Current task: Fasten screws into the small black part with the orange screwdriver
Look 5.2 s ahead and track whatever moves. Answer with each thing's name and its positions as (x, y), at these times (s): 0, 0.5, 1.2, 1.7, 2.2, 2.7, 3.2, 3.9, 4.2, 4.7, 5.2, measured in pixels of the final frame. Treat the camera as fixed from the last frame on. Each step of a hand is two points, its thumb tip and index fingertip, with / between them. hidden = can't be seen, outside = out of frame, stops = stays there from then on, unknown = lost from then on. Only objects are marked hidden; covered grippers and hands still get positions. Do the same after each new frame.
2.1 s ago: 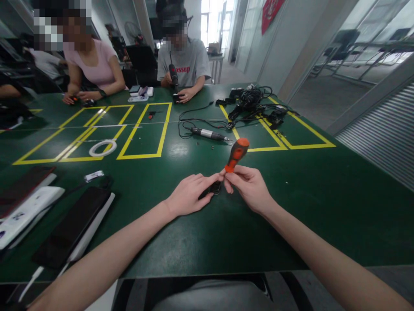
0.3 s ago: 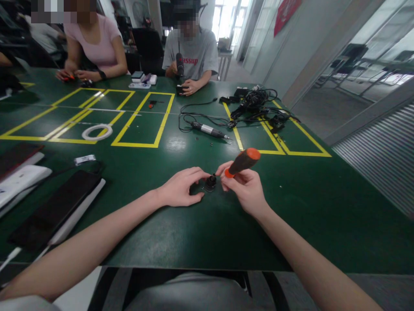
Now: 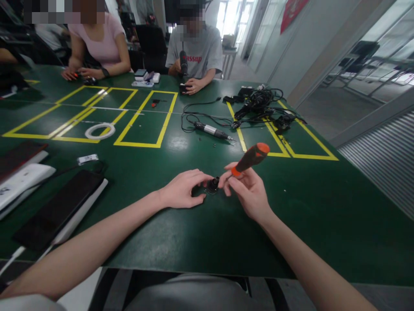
orange and black screwdriver: (243, 166) (243, 180) (239, 173) (240, 166) (239, 168) (241, 165) (242, 166) (240, 174) (243, 166) (235, 173) (238, 177)
right hand: (227, 177)/(224, 173) (222, 187)/(224, 183) (224, 181)/(221, 185) (226, 178)/(220, 182) (228, 179)/(221, 182) (229, 178)/(225, 178) (228, 179)/(226, 178) (222, 180)/(224, 185) (224, 177)/(229, 176) (217, 184)/(222, 183) (218, 187)/(224, 186)

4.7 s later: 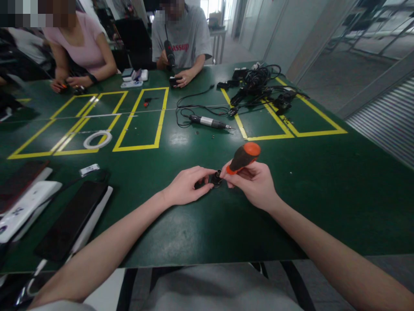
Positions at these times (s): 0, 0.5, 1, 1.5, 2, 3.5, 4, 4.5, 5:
orange and black screwdriver: (236, 164) (240, 168) (240, 168) (241, 167) (239, 166) (240, 166) (240, 165) (237, 155) (238, 157)
right hand: (220, 178)/(225, 175) (221, 180)/(227, 179) (223, 178)/(227, 176) (223, 178)/(228, 178) (223, 177)/(224, 177) (223, 175)/(226, 176) (223, 176)/(226, 177) (228, 167)/(224, 170) (227, 169)/(224, 173)

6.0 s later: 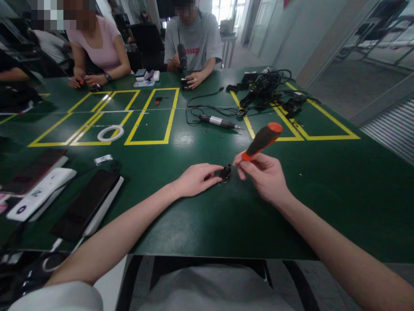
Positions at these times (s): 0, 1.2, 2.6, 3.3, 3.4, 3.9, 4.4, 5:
right hand: (238, 161)/(236, 164) (238, 161)/(233, 156) (233, 165)/(234, 165) (238, 164)/(231, 161) stops

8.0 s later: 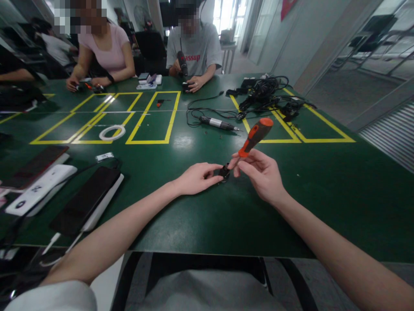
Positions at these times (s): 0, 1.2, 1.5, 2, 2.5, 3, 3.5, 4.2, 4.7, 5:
orange and black screwdriver: (248, 145) (249, 150) (251, 150) (256, 149) (257, 162) (257, 148) (252, 158) (252, 153) (250, 153) (256, 156)
right hand: (238, 162)/(233, 159) (233, 163)/(233, 165) (233, 163)/(234, 164) (238, 160)/(241, 161) (235, 168)/(237, 166) (240, 160)/(237, 159) (236, 167)/(235, 164) stops

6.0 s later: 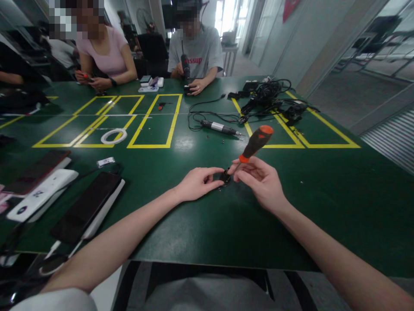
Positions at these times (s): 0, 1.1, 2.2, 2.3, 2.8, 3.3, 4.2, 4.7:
orange and black screwdriver: (249, 152) (252, 153) (256, 156) (253, 157) (254, 157) (252, 157) (257, 158) (256, 159)
right hand: (236, 170)/(233, 165) (240, 167)/(234, 167) (238, 168)/(240, 171) stops

